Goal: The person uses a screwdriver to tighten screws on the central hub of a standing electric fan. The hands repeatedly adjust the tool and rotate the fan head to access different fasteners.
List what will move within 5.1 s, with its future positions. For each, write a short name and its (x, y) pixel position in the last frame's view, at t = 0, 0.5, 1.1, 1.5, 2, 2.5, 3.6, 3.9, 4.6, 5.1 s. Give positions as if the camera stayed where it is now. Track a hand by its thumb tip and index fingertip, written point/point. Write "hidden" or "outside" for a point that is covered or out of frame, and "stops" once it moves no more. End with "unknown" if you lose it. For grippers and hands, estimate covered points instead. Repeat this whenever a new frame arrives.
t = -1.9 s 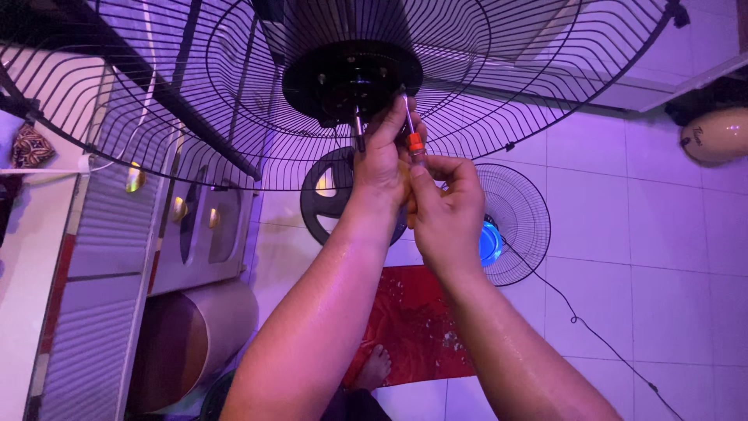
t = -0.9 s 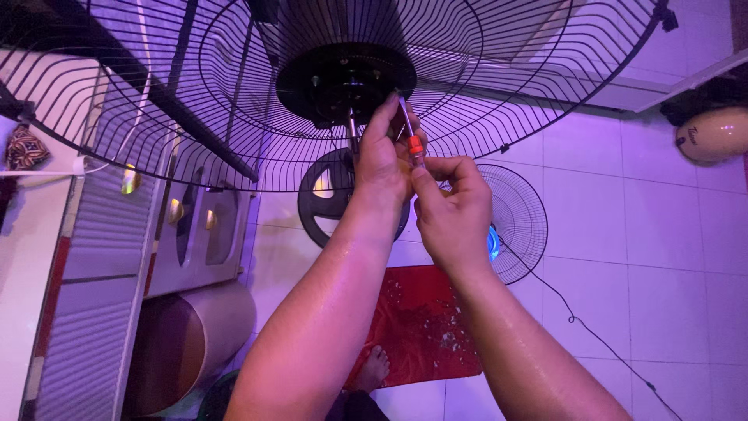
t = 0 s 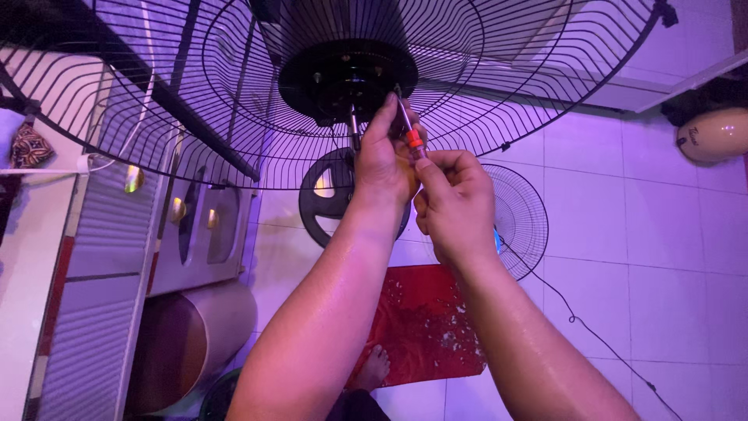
left hand: (389, 96)/(401, 105) (390, 100)/(402, 95) (394, 104)/(397, 94) (388, 99)/(398, 96) (391, 100)/(403, 98) (397, 105)/(398, 96) (402, 106)/(404, 97) stops
right hand: (422, 162)/(426, 163) (425, 154)/(422, 160) (430, 159)/(425, 163) (430, 159)/(427, 163) (429, 156)/(424, 158) (419, 158)/(422, 162) (426, 158)/(427, 161) (422, 152)/(434, 155) stops

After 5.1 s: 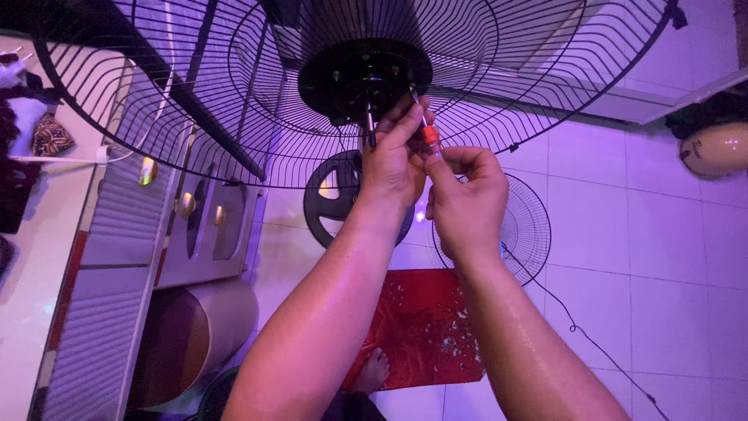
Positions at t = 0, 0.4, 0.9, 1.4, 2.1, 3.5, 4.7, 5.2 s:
orange and clear screwdriver: (429, 136) (428, 137) (415, 183) (287, 309) (22, 334) (404, 316) (402, 206) (411, 194)
left hand: (415, 108)/(417, 97) (414, 108)/(416, 100) (406, 167)/(411, 162) (250, 329)/(237, 312) (169, 403)/(157, 388) (344, 259)/(356, 255) (362, 146)/(379, 147) (377, 136)/(391, 136)
right hand: (433, 153)/(443, 155) (429, 149)/(435, 151) (417, 202)/(415, 200) (260, 320)/(263, 309) (23, 340)/(21, 332) (405, 352)/(406, 301) (398, 233)/(410, 196) (410, 214)/(419, 184)

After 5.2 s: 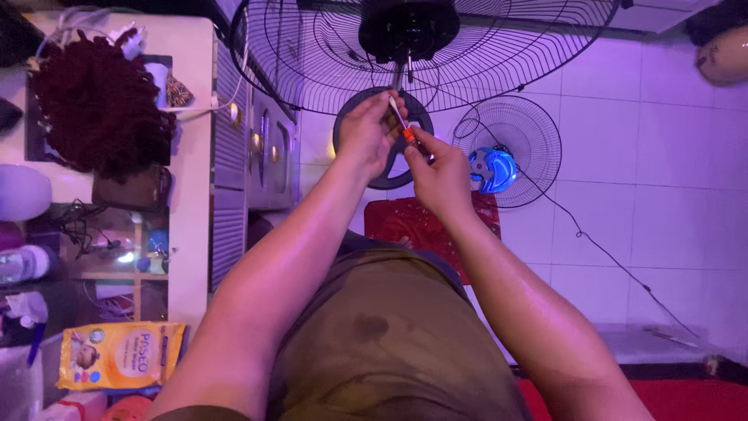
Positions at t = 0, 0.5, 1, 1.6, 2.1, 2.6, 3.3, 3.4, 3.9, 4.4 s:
orange and clear screwdriver: (409, 136) (394, 97) (392, 90) (395, 87) stops
left hand: (383, 96)/(394, 96) (383, 54)/(392, 57) (386, 49)/(393, 52) (385, 52)/(390, 59) (385, 50)/(389, 56) (391, 45)/(390, 55) (390, 48)/(394, 56) (389, 50)/(396, 56) (387, 50)/(390, 51) (385, 48)/(388, 56)
right hand: (409, 150)/(414, 129) (391, 108)/(397, 105) (391, 99)/(396, 99) (393, 94)/(398, 96) (394, 93)/(397, 96) (394, 93)/(398, 93) (400, 93)/(399, 93) stops

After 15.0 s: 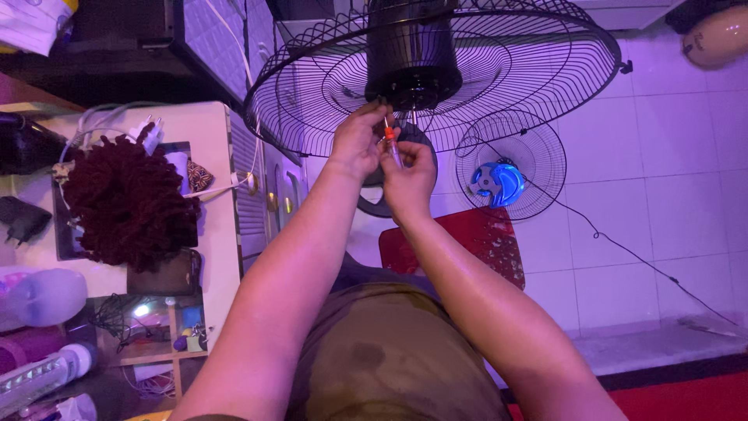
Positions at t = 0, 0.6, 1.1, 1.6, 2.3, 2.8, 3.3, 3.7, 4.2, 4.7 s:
left hand: (381, 107)/(384, 100) (381, 109)/(381, 101) (383, 112)/(384, 103) (384, 110)/(384, 101) (382, 111)/(382, 103) (383, 111)/(382, 103) (382, 111)/(381, 103) (370, 129)/(357, 115) (308, 56)/(298, 36) (293, 66)/(302, 38)

